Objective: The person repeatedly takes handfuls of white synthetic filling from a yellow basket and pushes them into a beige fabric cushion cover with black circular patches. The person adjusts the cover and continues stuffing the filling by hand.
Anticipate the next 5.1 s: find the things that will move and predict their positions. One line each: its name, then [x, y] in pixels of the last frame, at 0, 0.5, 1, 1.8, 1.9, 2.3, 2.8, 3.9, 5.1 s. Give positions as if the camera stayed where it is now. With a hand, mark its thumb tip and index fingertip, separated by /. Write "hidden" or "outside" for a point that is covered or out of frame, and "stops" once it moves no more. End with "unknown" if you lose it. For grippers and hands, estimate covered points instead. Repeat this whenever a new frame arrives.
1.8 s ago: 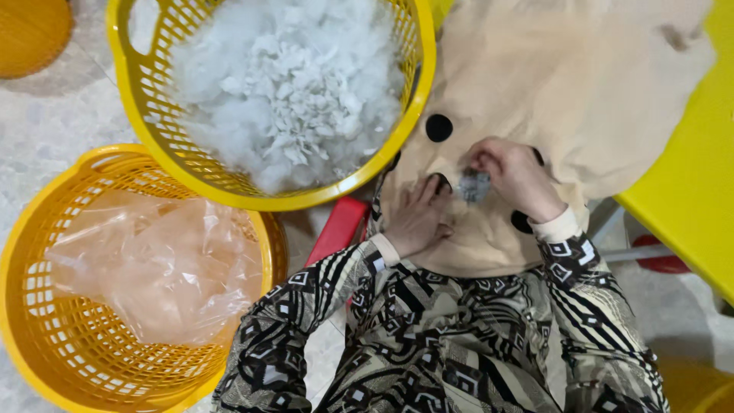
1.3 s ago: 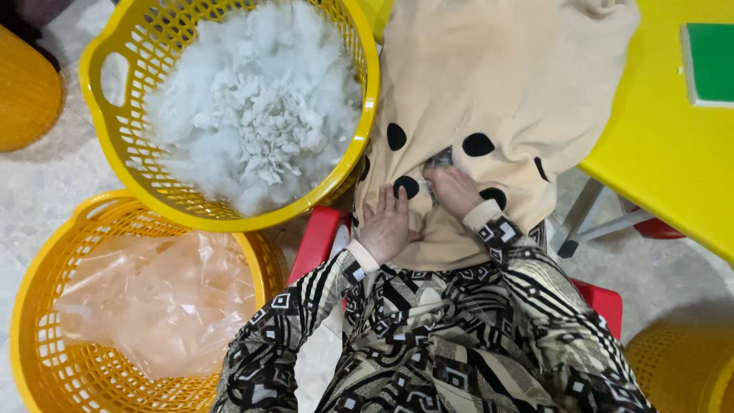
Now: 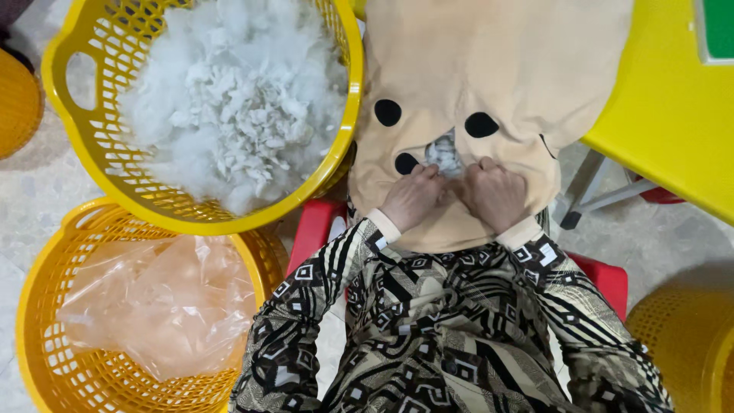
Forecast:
left hand: [441, 199]/[439, 188] [441, 162]/[446, 156] [450, 175]/[451, 168] [435, 167]/[435, 159] [441, 168]/[440, 159] [457, 170]/[452, 142] [431, 154]/[434, 150] [230, 128]/[211, 104] [417, 154]/[415, 148]
right hand: [462, 180]/[475, 177] [478, 182]/[492, 183] [485, 204]/[518, 152] [465, 193]/[488, 142] [454, 190]/[474, 134] [455, 180]/[457, 145] [465, 170]/[453, 159] [326, 108]/[318, 82] [472, 158]/[484, 133]

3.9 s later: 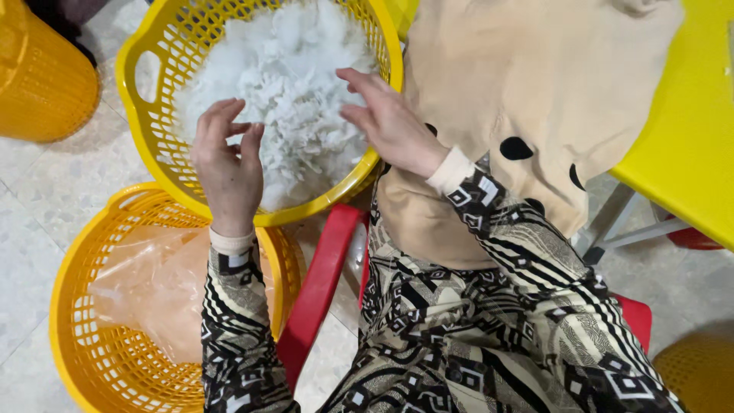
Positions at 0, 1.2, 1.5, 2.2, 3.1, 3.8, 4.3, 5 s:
beige cushion cover with black patches: [522, 115] [499, 117] [509, 116] [496, 118] [493, 116] [515, 72] stops
large wad of white synthetic filling: hidden [483, 164] [483, 164] [487, 162] [478, 174] [457, 174] [342, 83] [272, 128]
left hand: [264, 128]/[250, 104] [441, 164]/[440, 158] [440, 159]/[439, 150] [462, 171]/[465, 160] [459, 174]/[462, 163] [428, 167]/[438, 161] [264, 127]/[295, 110] [222, 118]/[220, 116]
right hand: [359, 114]/[353, 88] [497, 172]/[510, 147] [497, 167]/[502, 140] [506, 147]/[511, 130] [473, 201]/[494, 150] [488, 187]/[523, 121] [371, 108]/[368, 89] [285, 106]/[281, 92]

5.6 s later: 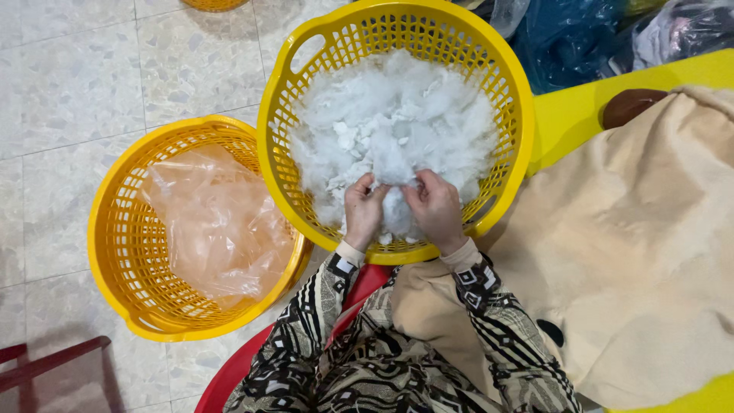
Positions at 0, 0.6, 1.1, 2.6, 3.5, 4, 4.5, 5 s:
large wad of white synthetic filling: [396, 189] [380, 171] [399, 166] [390, 168] [375, 168] [352, 163] [370, 163] [456, 142]
left hand: [384, 183]/[386, 178] [348, 133]/[345, 128] [375, 153]/[375, 146] [295, 111]/[295, 117] [319, 159]/[310, 153] [306, 116]/[305, 120] [297, 112]/[295, 110] [305, 140]/[266, 112]
right hand: [402, 188]/[410, 176] [393, 190]/[399, 194] [409, 182]/[432, 148] [478, 188]/[468, 191] [422, 189]/[417, 159] [381, 199]/[383, 200] [425, 208]/[430, 206] [486, 159]/[495, 155]

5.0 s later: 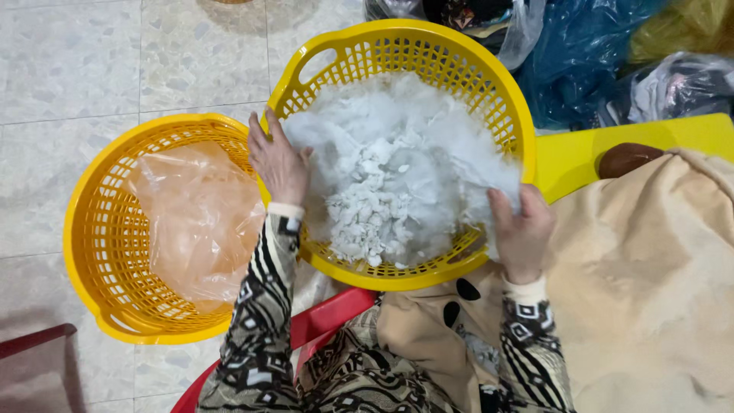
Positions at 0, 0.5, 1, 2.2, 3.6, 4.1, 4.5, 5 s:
large wad of white synthetic filling: [464, 172] [390, 163] [411, 183] [402, 174] [450, 213] [438, 208] [449, 191] [408, 192]
left hand: [312, 149]/[277, 118] [379, 180]/[386, 180] [393, 192]/[394, 197] [376, 182]/[375, 182] [438, 207]/[437, 189] [401, 135]/[401, 133] [398, 142]/[392, 105] [339, 165]/[331, 162]
right hand: [493, 194]/[502, 190] [402, 212]/[405, 198] [434, 175]/[433, 176] [407, 203]/[409, 196] [476, 205]/[470, 201] [447, 230]/[458, 239] [475, 183]/[482, 164] [443, 206]/[451, 187]

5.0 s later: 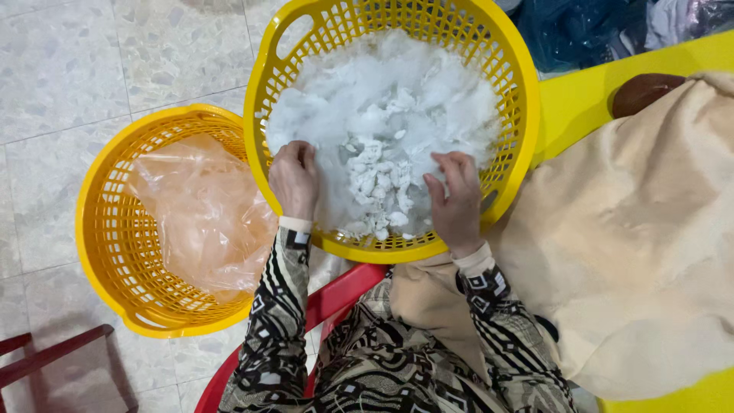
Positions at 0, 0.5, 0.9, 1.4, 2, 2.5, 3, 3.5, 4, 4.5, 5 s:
large wad of white synthetic filling: [390, 166] [400, 149] [369, 165] [416, 173] [403, 172] [355, 159] [395, 167] [413, 160] [429, 152] [385, 187] [426, 163]
left hand: [315, 148]/[307, 146] [390, 176]/[376, 167] [325, 109]/[321, 114] [327, 56]/[322, 62] [397, 153]/[401, 134] [279, 70]/[288, 64] [384, 145]/[381, 143] [357, 160]/[363, 158] [378, 129]/[372, 80] [379, 185]/[365, 185] [367, 187]/[372, 171]
right hand: [428, 176]/[434, 155] [396, 170]/[404, 146] [380, 201]/[384, 195] [441, 200]/[438, 184] [411, 186]/[422, 168] [402, 199]/[397, 198] [407, 166]/[414, 151] [464, 134]/[460, 141] [491, 109]/[489, 86] [398, 184]/[403, 182] [501, 120]/[501, 120]

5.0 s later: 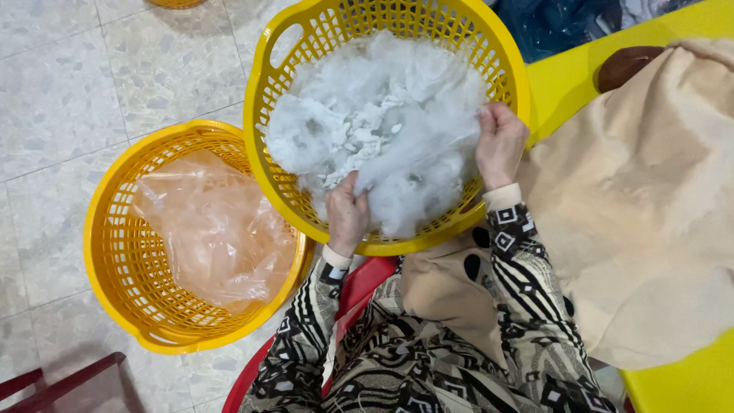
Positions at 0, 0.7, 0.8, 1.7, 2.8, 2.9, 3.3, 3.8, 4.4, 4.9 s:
large wad of white synthetic filling: [415, 161] [419, 156] [413, 152] [405, 139] [396, 181] [394, 182] [436, 164] [414, 179] [410, 182] [353, 190]
left hand: [360, 189]/[363, 173] [391, 145]/[394, 132] [345, 125]/[351, 119] [364, 145]/[351, 132] [358, 161]/[362, 156] [328, 157]/[331, 153] [376, 152]/[351, 113] [417, 183]/[378, 137] [339, 165]/[334, 166] [329, 172]/[333, 168]
right hand: [483, 113]/[484, 112] [459, 157]/[458, 160] [494, 151]/[490, 155] [452, 116]/[448, 75] [439, 176]/[439, 171] [453, 167]/[454, 162] [464, 163]/[465, 163] [435, 175]/[431, 176] [490, 165]/[483, 170] [439, 127]/[446, 110]

